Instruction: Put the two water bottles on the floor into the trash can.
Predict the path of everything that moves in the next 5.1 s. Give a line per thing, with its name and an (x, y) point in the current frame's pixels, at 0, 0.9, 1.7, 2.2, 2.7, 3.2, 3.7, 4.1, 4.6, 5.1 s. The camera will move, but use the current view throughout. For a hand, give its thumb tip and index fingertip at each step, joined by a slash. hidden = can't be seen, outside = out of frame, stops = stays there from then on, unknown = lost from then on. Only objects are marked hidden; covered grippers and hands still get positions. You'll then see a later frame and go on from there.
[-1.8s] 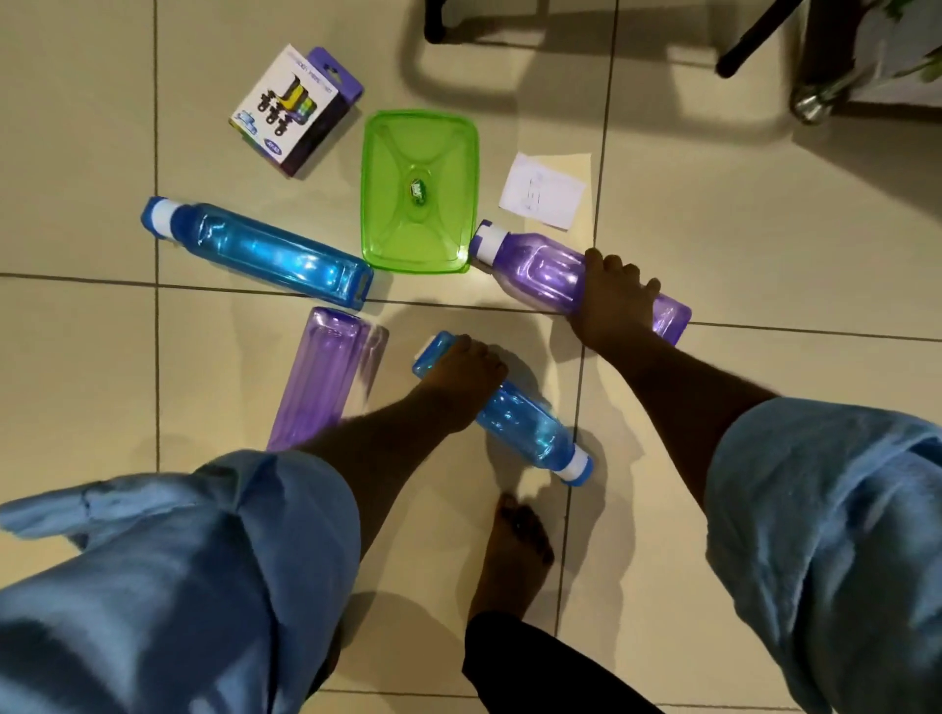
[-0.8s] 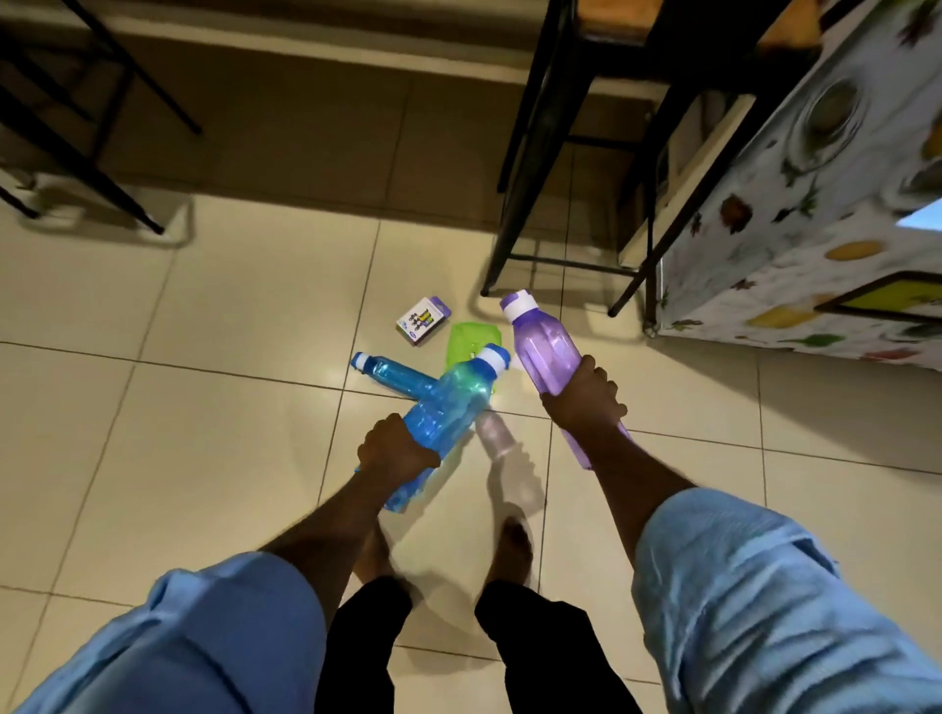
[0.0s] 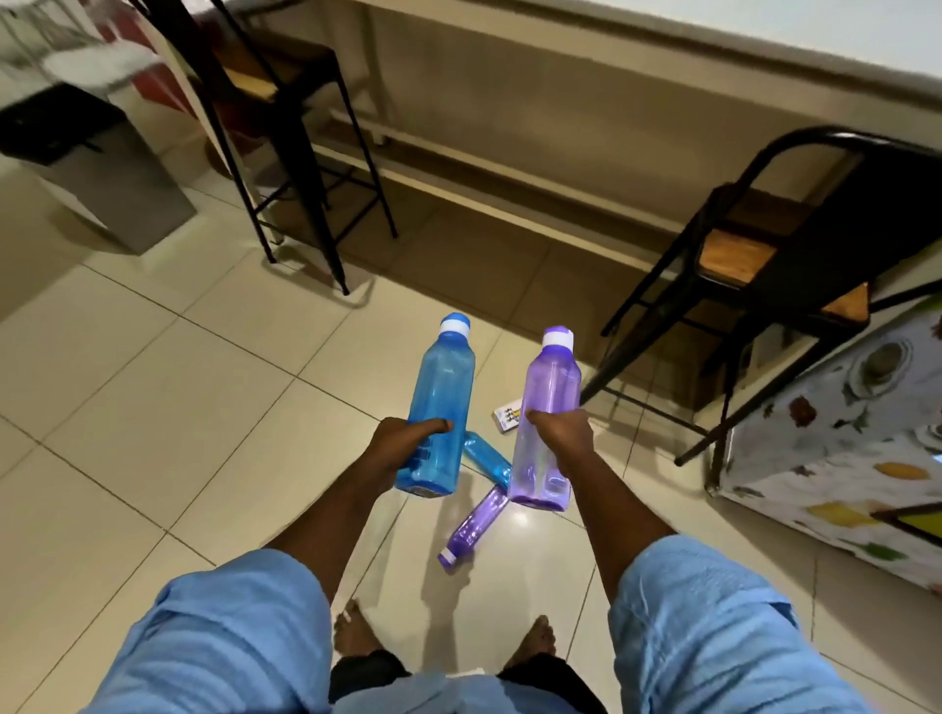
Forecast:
blue square water bottle: (440, 408) (185, 334) (73, 253) (22, 220) (21, 160) (38, 135) (72, 147) (88, 169) (97, 183) (97, 183)
purple square water bottle: (548, 421) (183, 275) (3, 149) outside outside outside outside outside hidden hidden
left hand: (444, 425)/(429, 434) (48, 296)/(64, 306) outside outside outside outside outside outside outside outside
right hand: (521, 407)/(553, 409) (147, 251)/(201, 260) outside/(13, 135) outside outside outside outside outside/(21, 42) outside/(17, 39) outside/(12, 28)

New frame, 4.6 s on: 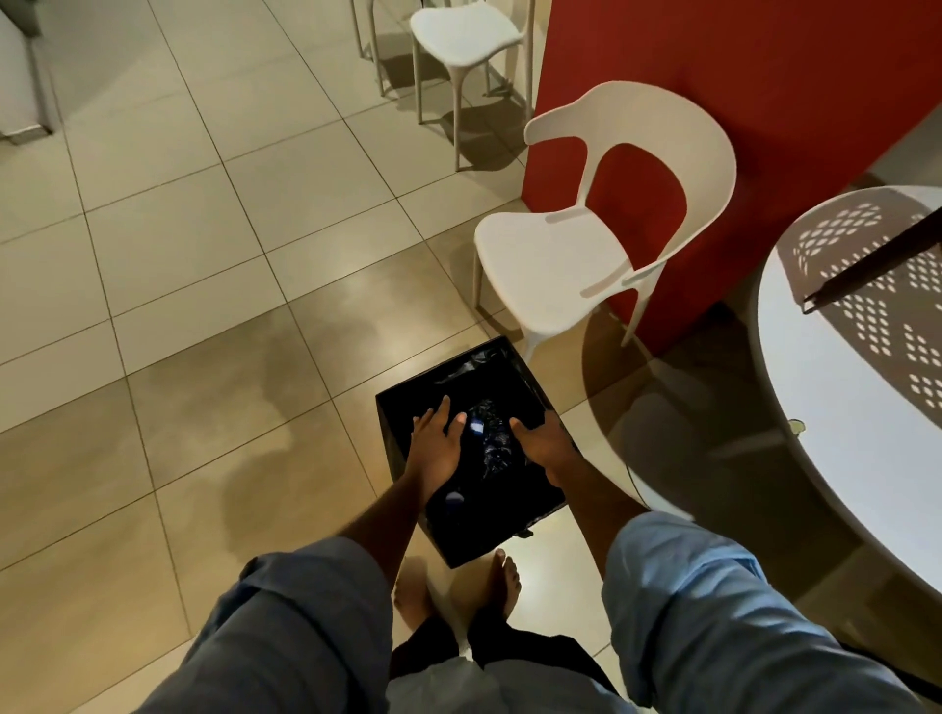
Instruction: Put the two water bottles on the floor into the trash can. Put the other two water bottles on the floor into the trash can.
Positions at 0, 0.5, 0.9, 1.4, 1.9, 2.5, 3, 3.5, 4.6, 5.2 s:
left hand: (461, 415)/(443, 397) (496, 450)/(478, 425) (484, 534)/(472, 491) outside outside unknown
right hand: (511, 418)/(541, 414) (529, 454)/(566, 451) (516, 553)/(569, 545) outside outside unknown

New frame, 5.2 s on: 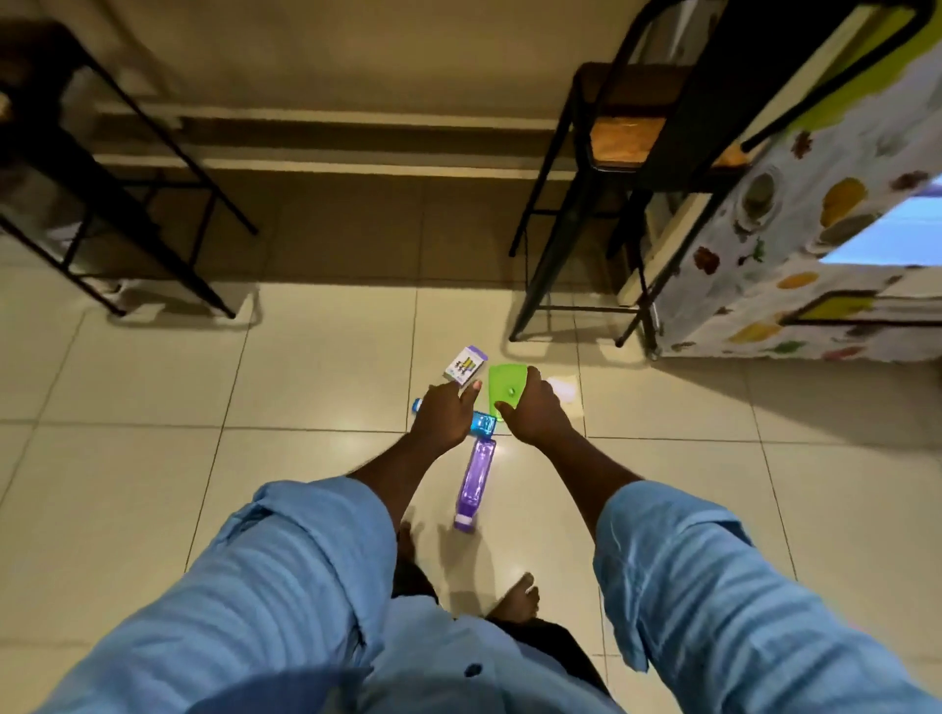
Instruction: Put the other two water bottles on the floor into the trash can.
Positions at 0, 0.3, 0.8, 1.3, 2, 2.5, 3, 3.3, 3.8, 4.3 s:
blue square water bottle: (465, 421) (465, 421) (465, 421) (465, 421) (465, 421) (454, 417) (461, 407) (452, 395) (405, 414) (226, 444)
purple square water bottle: (474, 483) (474, 483) (474, 483) (474, 483) (474, 483) (466, 479) (456, 460) (442, 449) (386, 489) (159, 552)
left hand: (475, 382)/(460, 400) (448, 377)/(433, 394) (420, 345)/(407, 369) (426, 376)/(423, 399) (460, 457)/(481, 462) (459, 458)/(469, 469) (462, 444)/(446, 469) (450, 434)/(426, 450) (377, 471)/(345, 494) (147, 526)/(114, 543)
right hand: (499, 404)/(529, 371) (483, 382)/(508, 344) (462, 363)/(477, 327) (456, 373)/(455, 345) (453, 419)/(451, 395) (459, 430)/(449, 400) (463, 420)/(457, 388) (453, 412)/(446, 371) (393, 437)/(388, 380) (197, 481)/(196, 412)

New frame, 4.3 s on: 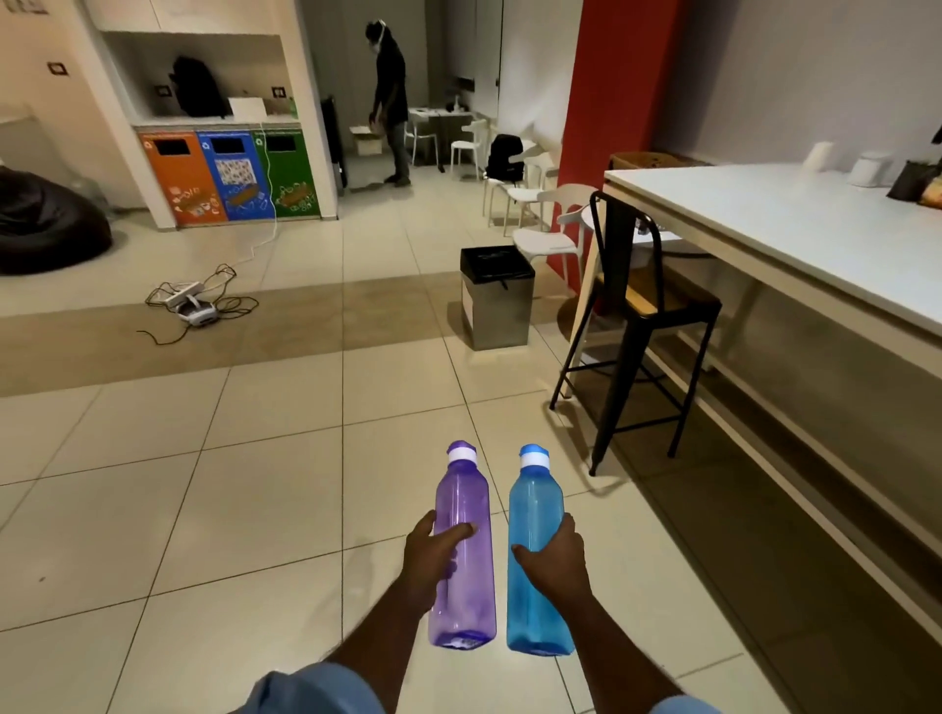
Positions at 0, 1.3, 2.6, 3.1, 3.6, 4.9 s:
blue square water bottle: (537, 551) (447, 277) (484, 202) (502, 198) (504, 205) hidden
purple square water bottle: (462, 548) (390, 272) (449, 196) (473, 196) (486, 202) (489, 208)
left hand: (478, 532)/(457, 515) (403, 271)/(396, 270) (456, 201)/(450, 202) (482, 201)/(476, 203) (495, 206)/(490, 206) (519, 212)/(523, 216)
right hand: (510, 547)/(553, 519) (436, 277)/(464, 269) (478, 206)/(500, 202) (497, 202)/(514, 199) (497, 207)/(517, 211) (517, 215)/(531, 219)

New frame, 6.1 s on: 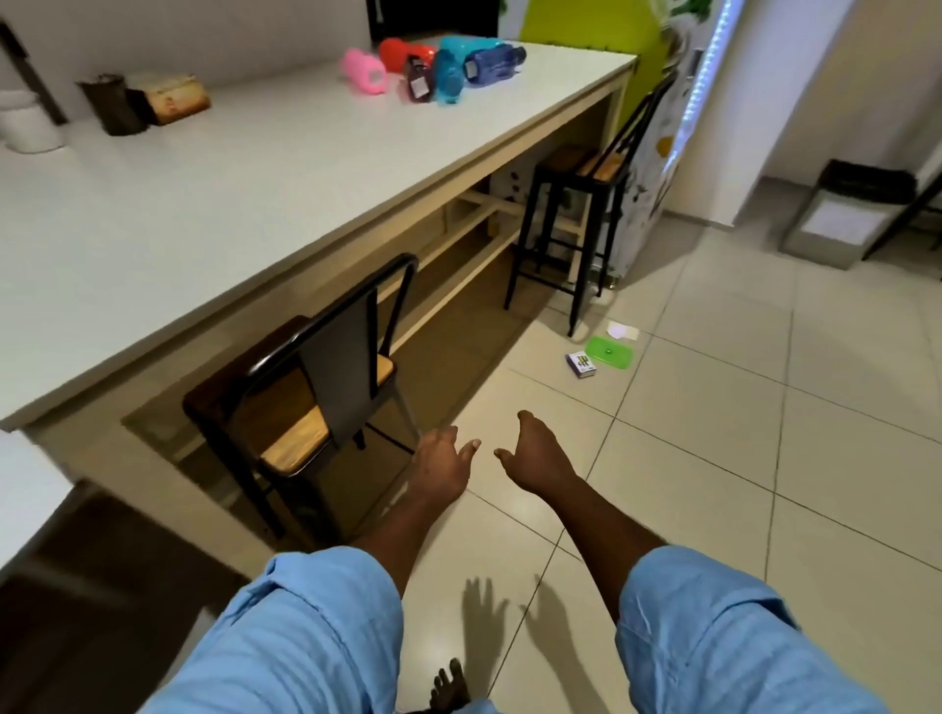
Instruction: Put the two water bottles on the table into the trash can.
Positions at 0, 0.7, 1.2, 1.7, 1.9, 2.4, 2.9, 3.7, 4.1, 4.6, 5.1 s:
dark violet ribbed water bottle: (493, 63) (493, 63) (493, 63) (493, 63) (493, 63) (493, 63) (493, 63) (493, 63) (495, 65) (498, 64) (516, 44)
turquoise curvy water bottle: (469, 46) (469, 46) (469, 46) (469, 46) (469, 46) (469, 46) (469, 46) (469, 46) (472, 54) (485, 37) (534, 8)
left hand: (476, 433)/(455, 429) (566, 299)/(545, 298) (585, 215)/(562, 217) (581, 120)/(566, 122) (576, 102)/(561, 108) (559, 63)/(540, 64) (516, 51)/(504, 44) (508, 72)/(488, 55) (503, 71)/(486, 58) (505, 71)/(488, 56) (529, 51)/(507, 41)
right hand: (500, 445)/(525, 417) (589, 309)/(606, 295) (607, 222)/(619, 208) (590, 144)/(606, 127) (584, 118)/(597, 100) (562, 78)/(571, 61) (536, 55)/(542, 40) (485, 35)/(489, 21) (478, 63)/(475, 46) (491, 47)/(495, 35) (533, 13)/(542, 5)

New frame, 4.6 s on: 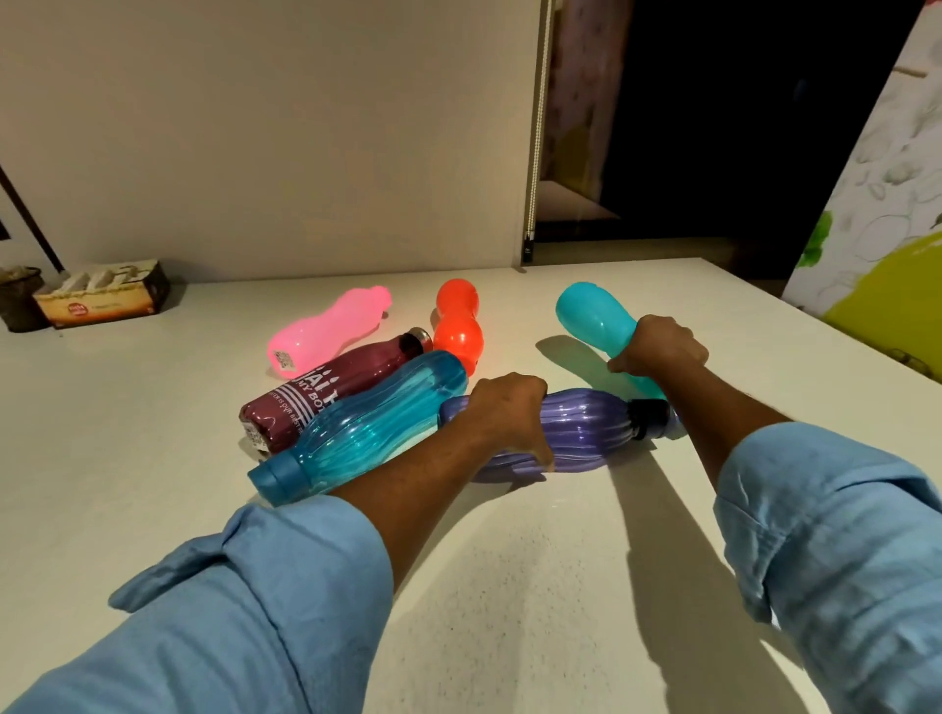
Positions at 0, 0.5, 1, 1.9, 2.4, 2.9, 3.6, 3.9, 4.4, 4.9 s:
dark violet ribbed water bottle: (556, 431) (523, 459) (328, 650) hidden hidden hidden hidden hidden hidden hidden
turquoise curvy water bottle: (620, 337) (726, 355) (704, 598) hidden hidden hidden hidden hidden hidden hidden
left hand: (553, 460)/(544, 400) (550, 501)/(499, 439) outside/(307, 610) unknown
right hand: (612, 366)/(647, 341) (693, 371)/(758, 353) (624, 597)/(741, 585) unknown

